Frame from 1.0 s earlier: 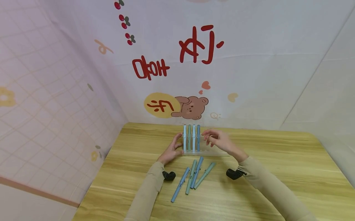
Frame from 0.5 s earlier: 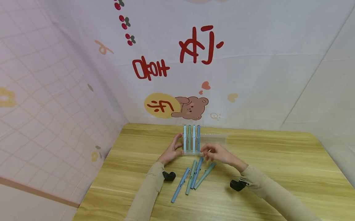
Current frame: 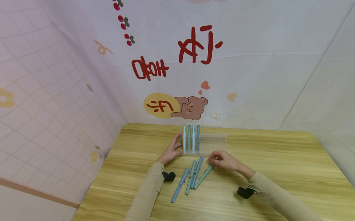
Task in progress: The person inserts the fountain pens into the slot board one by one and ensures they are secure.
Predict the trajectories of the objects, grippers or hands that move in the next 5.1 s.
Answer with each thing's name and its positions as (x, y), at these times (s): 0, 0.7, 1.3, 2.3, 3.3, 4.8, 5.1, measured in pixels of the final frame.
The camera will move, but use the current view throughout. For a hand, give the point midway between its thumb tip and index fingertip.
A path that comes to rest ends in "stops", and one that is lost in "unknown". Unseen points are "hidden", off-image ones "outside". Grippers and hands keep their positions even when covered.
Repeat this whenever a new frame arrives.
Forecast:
green fountain pen: (204, 176) (204, 176) (203, 181) (202, 176) (208, 155) (204, 139) (204, 138)
right hand: (212, 162) (213, 164) (208, 170) (214, 165) (217, 145) (207, 130) (205, 129)

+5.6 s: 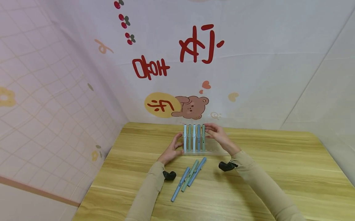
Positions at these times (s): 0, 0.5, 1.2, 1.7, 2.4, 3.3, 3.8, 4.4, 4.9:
blue fountain pen: (197, 172) (197, 172) (197, 172) (197, 172) (200, 173) (204, 170) (206, 159) (212, 147) (213, 139)
right hand: (206, 127) (214, 125) (208, 148) (205, 158) (208, 164) (212, 164) (217, 151) (221, 137) (220, 127)

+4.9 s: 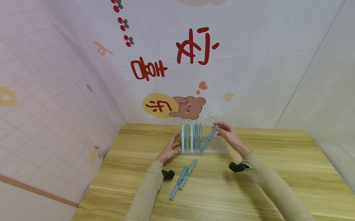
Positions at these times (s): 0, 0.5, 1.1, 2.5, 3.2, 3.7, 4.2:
right hand: (216, 126) (216, 125) (213, 125) (213, 125) (214, 139) (205, 155) (197, 161)

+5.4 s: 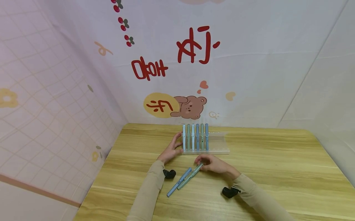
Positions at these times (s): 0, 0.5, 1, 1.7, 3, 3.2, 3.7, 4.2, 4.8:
green fountain pen: (190, 176) (192, 171) (201, 160) (211, 156) (212, 135) stops
right hand: (198, 167) (201, 160) (208, 149) (213, 142) (214, 124) (213, 125) stops

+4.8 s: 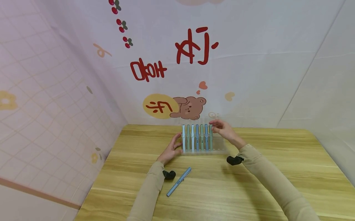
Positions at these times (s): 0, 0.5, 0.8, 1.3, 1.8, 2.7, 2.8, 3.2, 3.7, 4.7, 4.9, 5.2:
blue fountain pen: (179, 182) (179, 182) (179, 182) (179, 182) (179, 182) (177, 182) (178, 179) (178, 182) (185, 179) (203, 162) (210, 157) (218, 150)
right hand: (212, 126) (212, 125) (216, 121) (207, 133) (197, 155) (188, 175) (189, 176) (189, 176) (195, 173) (215, 152) (221, 146) (229, 138)

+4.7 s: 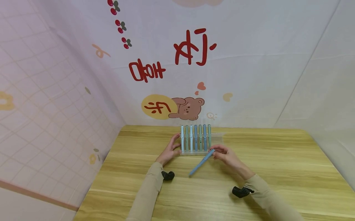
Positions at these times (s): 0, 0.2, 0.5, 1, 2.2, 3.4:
blue fountain pen: (202, 163) (209, 157) (216, 150) (221, 138) (215, 138) (214, 137)
right hand: (213, 152) (220, 147) (227, 138) (229, 126) (216, 126) (216, 128)

